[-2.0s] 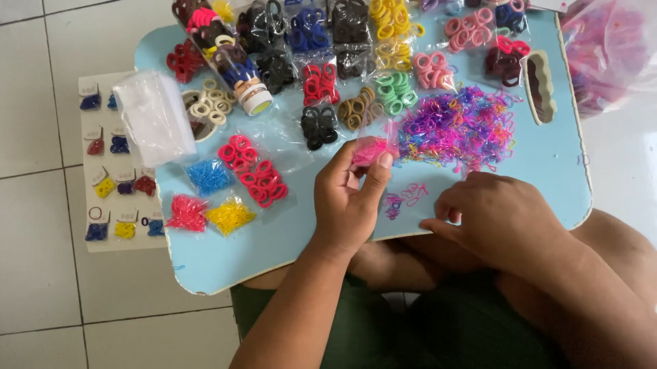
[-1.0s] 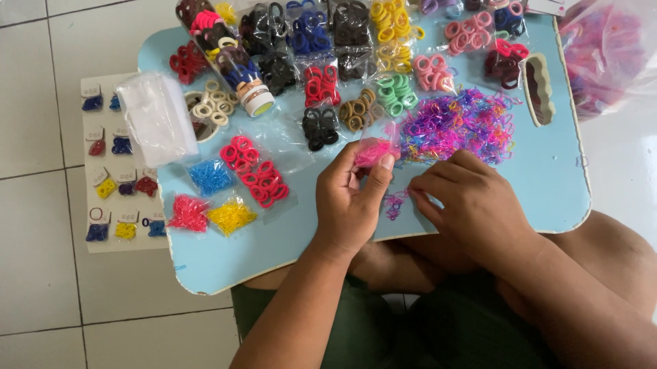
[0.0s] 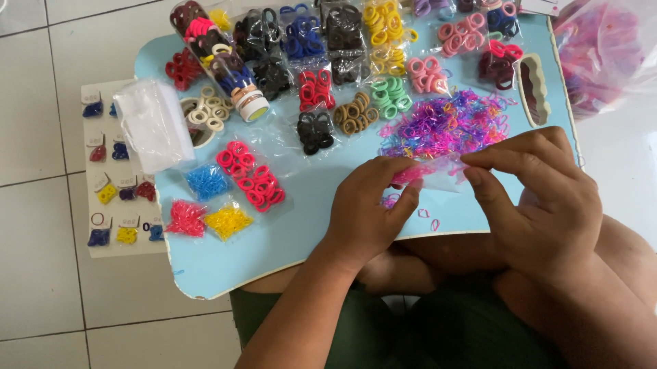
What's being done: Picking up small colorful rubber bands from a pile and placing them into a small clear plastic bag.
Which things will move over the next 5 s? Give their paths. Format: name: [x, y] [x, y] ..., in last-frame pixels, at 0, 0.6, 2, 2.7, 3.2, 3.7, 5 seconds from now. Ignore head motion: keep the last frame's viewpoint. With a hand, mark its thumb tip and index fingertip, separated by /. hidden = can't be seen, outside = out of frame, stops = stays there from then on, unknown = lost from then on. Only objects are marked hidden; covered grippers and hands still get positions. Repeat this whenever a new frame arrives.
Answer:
small clear plastic bag of pink rubber bands: [423, 172] [377, 152] stops
left hand: [415, 185]/[418, 167] [387, 166]/[387, 153] stops
right hand: [464, 165]/[469, 160] [432, 182]/[424, 174] [400, 195]/[407, 194] [391, 208]/[389, 205] [393, 201]/[399, 198] [413, 193]/[415, 188] [406, 206]/[389, 201]

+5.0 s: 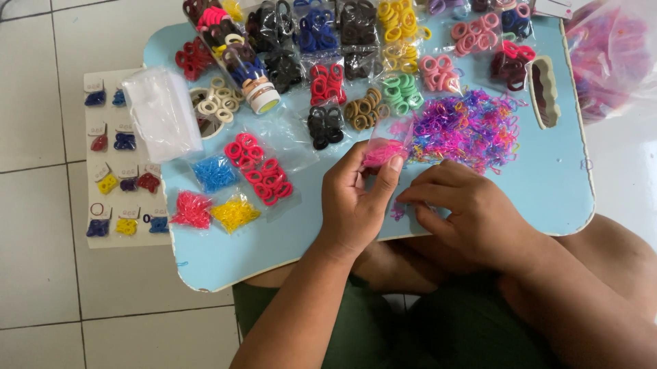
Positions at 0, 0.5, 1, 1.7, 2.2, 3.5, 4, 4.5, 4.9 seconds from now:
right hand: [416, 204]/[399, 199] [418, 199]/[408, 188] [403, 203]/[402, 207] [433, 187]/[426, 183] [401, 220]/[406, 210] [407, 211]/[407, 211] [408, 200]/[403, 195] [405, 215]/[407, 215] [417, 208]/[412, 206]

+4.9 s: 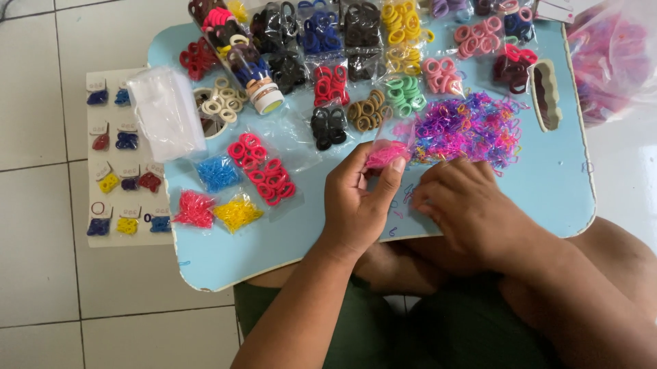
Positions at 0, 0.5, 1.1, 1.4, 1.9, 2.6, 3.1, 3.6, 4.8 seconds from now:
right hand: [419, 209]/[414, 208] [432, 199]/[427, 192] [430, 192]/[430, 186] [445, 191]/[438, 181] [430, 192]/[429, 191] [455, 183]/[441, 176] [445, 192]/[443, 190] [454, 183]/[451, 180] [445, 211]/[450, 198]

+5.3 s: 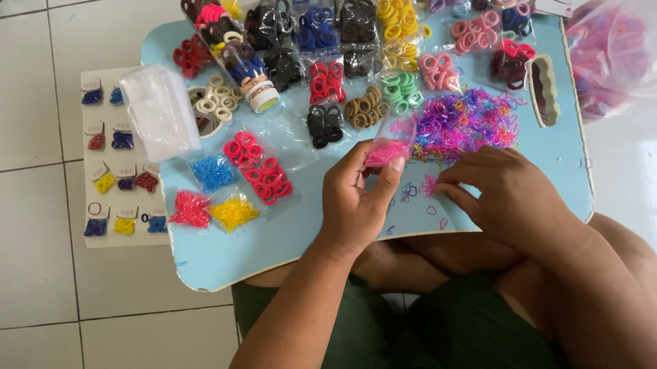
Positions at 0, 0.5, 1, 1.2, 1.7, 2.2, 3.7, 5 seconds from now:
small clear plastic bag of pink rubber bands: [391, 146] [391, 145] [391, 147] [393, 146] [410, 150] [434, 176] [398, 148] [398, 149]
small bunch of pink rubber bands: [428, 186] [428, 185] [426, 191] [429, 190] [447, 182] [471, 171] hidden hidden
left hand: [397, 163]/[399, 153] [398, 162]/[399, 152] [397, 163]/[400, 154] [399, 162]/[400, 152] [414, 170]/[410, 150] [424, 185]/[430, 160] [405, 164]/[406, 151] [405, 165]/[406, 148]
right hand: [437, 192]/[441, 188] [428, 192]/[429, 181] [436, 194]/[427, 182] [426, 195]/[428, 186] [428, 176]/[434, 173] [488, 168]/[489, 168] [435, 204]/[436, 205] [438, 175]/[434, 169]

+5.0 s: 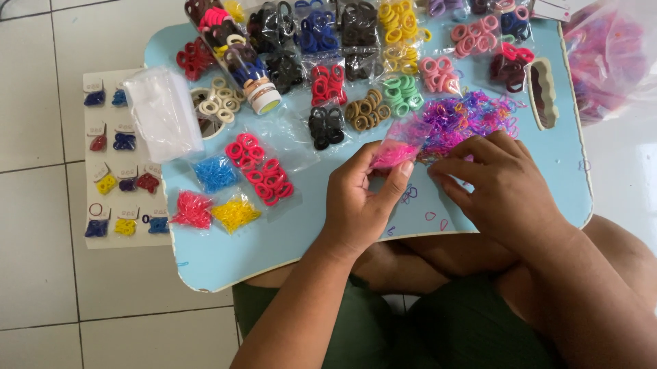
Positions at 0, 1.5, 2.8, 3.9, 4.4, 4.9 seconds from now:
small clear plastic bag of pink rubber bands: [398, 150] [429, 172] [362, 145] [358, 142] [362, 142] [363, 142]
left hand: [406, 166]/[407, 149] [422, 186]/[424, 163] [376, 158]/[372, 143] stops
right hand: [438, 176]/[434, 170] [511, 166]/[510, 170] [418, 195]/[406, 182] [432, 184]/[419, 166] [502, 143]/[500, 134] [512, 132]/[512, 131]

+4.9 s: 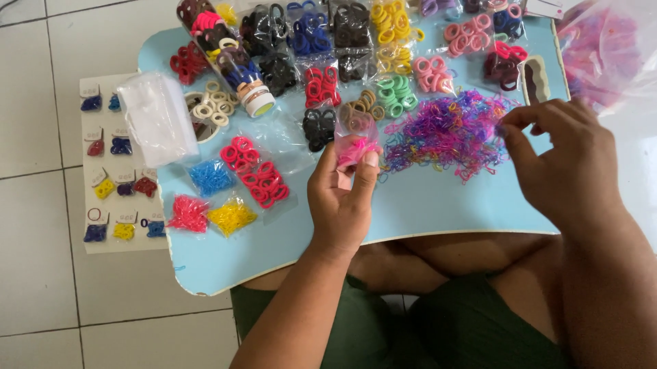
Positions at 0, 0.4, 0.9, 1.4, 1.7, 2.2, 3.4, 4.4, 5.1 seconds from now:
small clear plastic bag of pink rubber bands: [357, 144] [359, 144] [359, 144] [359, 144] [361, 144] [363, 144] [413, 161] [404, 156] [425, 166]
small clump of multicolored rubber bands: [500, 130] [415, 198] stops
pinch of pink rubber bands: hidden hidden hidden [470, 146] [421, 191] [420, 187] [467, 171] hidden hidden
pink rubber band: hidden hidden hidden hidden hidden hidden hidden [413, 191] [474, 169]
left hand: [371, 158]/[367, 140] [372, 158]/[370, 141] [371, 159]/[371, 143] [373, 159]/[371, 143] [375, 157]/[372, 144] [377, 158]/[376, 145] [410, 174]/[408, 155] [397, 170]/[396, 145] [405, 180]/[412, 154]
right hand: [507, 130]/[507, 129] [417, 203]/[414, 196] [447, 146]/[454, 135] [475, 136]/[475, 138] [427, 192]/[424, 188] [428, 189]/[423, 170] [482, 166]/[480, 157] [420, 188]/[420, 190] [484, 164]/[484, 165]

